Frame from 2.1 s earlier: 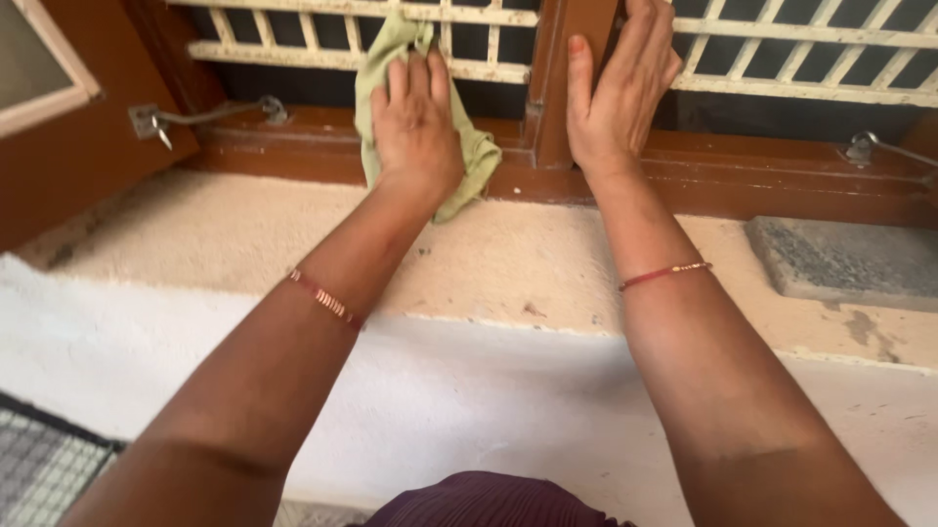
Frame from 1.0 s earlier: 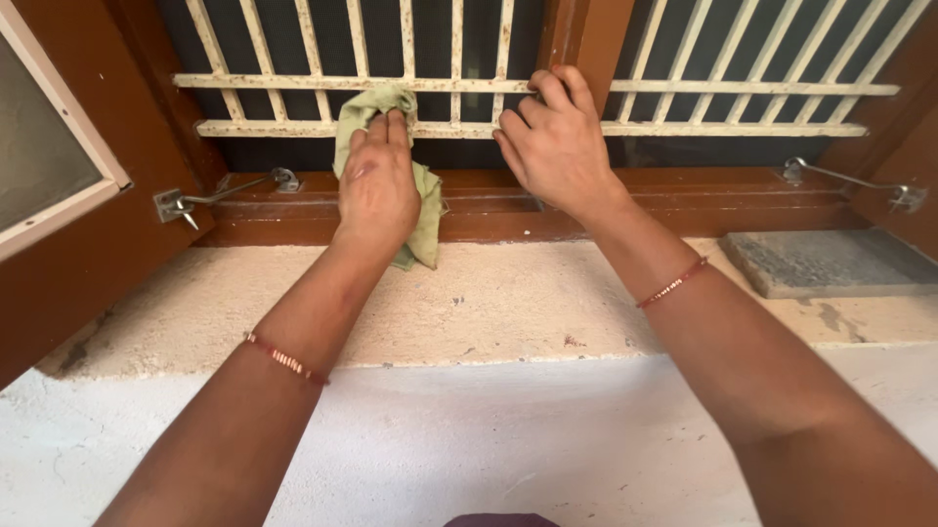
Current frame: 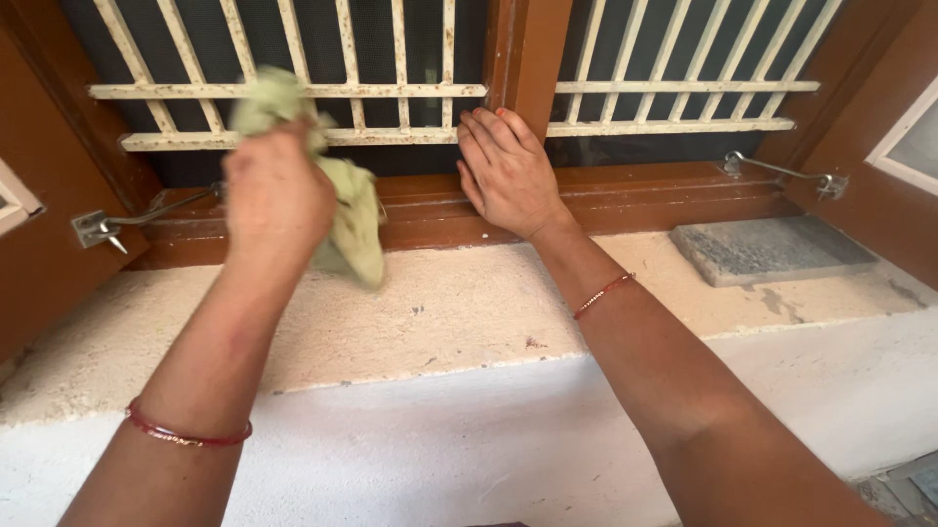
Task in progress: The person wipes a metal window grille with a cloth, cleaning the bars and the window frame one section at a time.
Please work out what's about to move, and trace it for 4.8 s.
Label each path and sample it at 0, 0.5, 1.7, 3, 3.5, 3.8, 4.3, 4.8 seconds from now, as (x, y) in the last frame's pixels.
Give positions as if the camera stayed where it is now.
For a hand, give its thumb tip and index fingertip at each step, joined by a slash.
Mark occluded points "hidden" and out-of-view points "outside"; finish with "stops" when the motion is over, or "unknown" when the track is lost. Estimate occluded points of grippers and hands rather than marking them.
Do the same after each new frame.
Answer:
light green cloth: (311, 176) (273, 180) (267, 190) (210, 182) (213, 191) (191, 185) (183, 211) (202, 230)
left hand: (290, 177)/(295, 125) (272, 175)/(276, 131) (240, 193)/(226, 109) (182, 173)/(176, 114) (195, 151)/(181, 101) (199, 150)/(195, 120) (234, 207)/(222, 164) (255, 217)/(261, 159)
right hand: (462, 161)/(463, 123) (441, 157)/(453, 125) (432, 155)/(453, 123) (446, 147)/(462, 118) (443, 145)/(455, 113) (443, 153)/(456, 124) stops

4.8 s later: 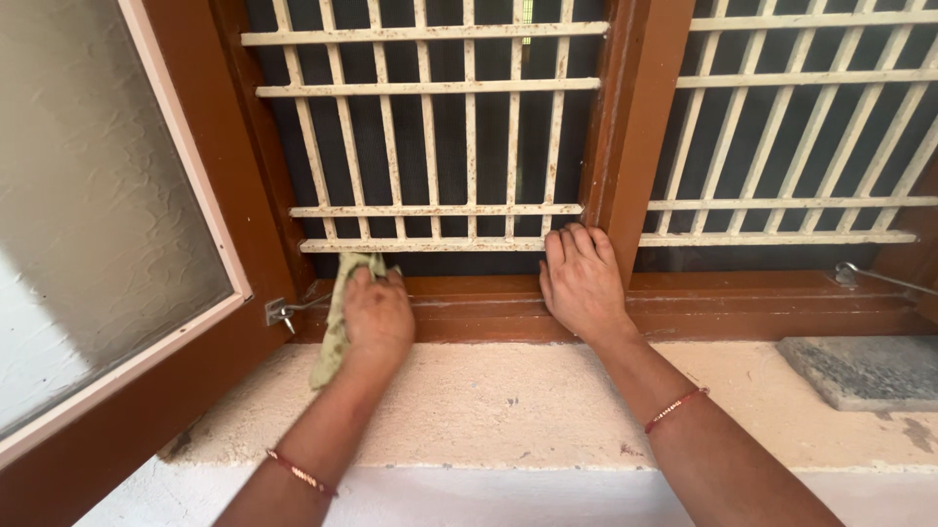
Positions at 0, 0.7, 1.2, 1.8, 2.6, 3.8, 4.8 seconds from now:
light green cloth: (346, 310) (457, 311) (467, 312) (508, 327) (502, 308) (517, 327) (851, 219)
left hand: (386, 302)/(395, 257) (429, 292)/(440, 262) (451, 286)/(437, 268) (455, 287)/(440, 272) (445, 281)/(430, 271) (421, 267)/(412, 265) (417, 279)/(416, 282)
right hand: (544, 260)/(555, 238) (452, 313)/(463, 280) (460, 309)/(474, 274) (539, 338)/(527, 322) (522, 336)/(495, 309) (514, 325)/(483, 303) (575, 341)/(552, 322)

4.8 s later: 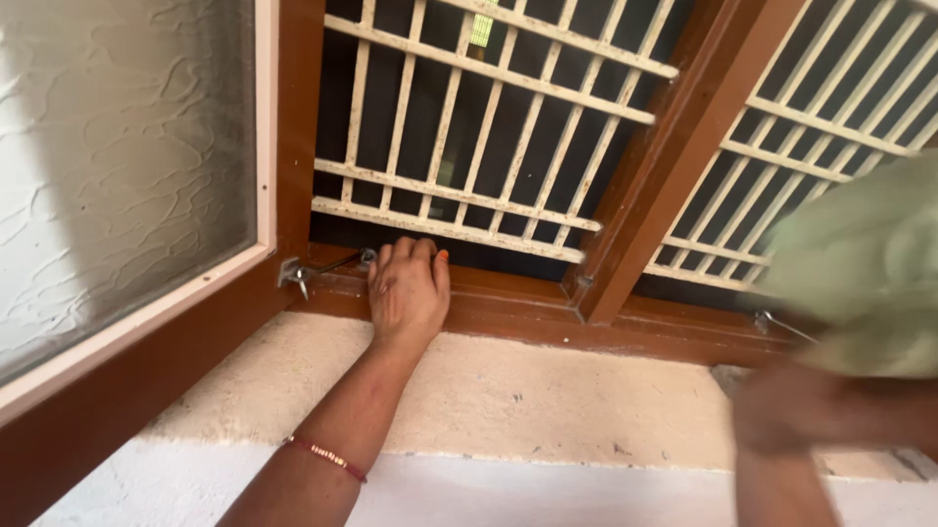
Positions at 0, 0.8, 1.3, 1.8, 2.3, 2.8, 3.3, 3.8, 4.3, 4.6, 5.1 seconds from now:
light green cloth: (857, 263) (506, 302) (482, 320) (620, 294) (476, 314) (506, 318) (508, 315) (501, 306) (490, 291) (482, 288) (455, 301)
left hand: (441, 251)/(430, 254) (469, 255)/(464, 258) (474, 263)/(489, 252) (443, 251)/(454, 240) (441, 254)/(451, 247) (445, 262)/(450, 256) (443, 256)/(450, 250) (447, 257)/(452, 253) (438, 254)/(444, 247) (436, 248)/(442, 234) (426, 227)/(418, 211)
right hand: (583, 337)/(562, 316) (535, 300)/(514, 286) (490, 294)/(504, 256) (598, 282)/(602, 270) (473, 331)/(466, 305) (532, 340)/(519, 312) (526, 355)/(507, 301) (485, 321)/(500, 291) (480, 287)/(481, 275) (466, 277)/(468, 257) (425, 303)/(423, 276)

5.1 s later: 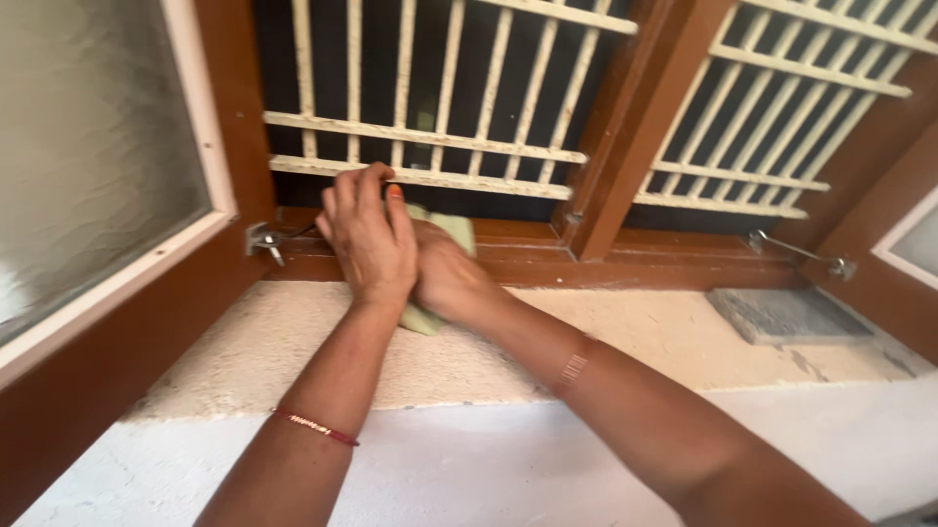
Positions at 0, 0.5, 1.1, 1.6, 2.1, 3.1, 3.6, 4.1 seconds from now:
light green cloth: (434, 263) (505, 281) (573, 302) (440, 243) (360, 242) (400, 249) (346, 240) (372, 233)
left hand: (393, 189)/(384, 173) (366, 209)/(372, 205) (359, 223)/(369, 220) (334, 261)/(327, 263) (343, 286)/(317, 248) (336, 254)/(347, 258) (351, 254)/(369, 259) (341, 259)/(349, 249)
right hand: (403, 269)/(398, 241) (515, 299)/(510, 253) (563, 321)/(539, 290) (418, 245)/(403, 212) (320, 207)/(323, 216) (364, 289)/(354, 288) (322, 306)/(316, 287) (352, 301)/(343, 292)

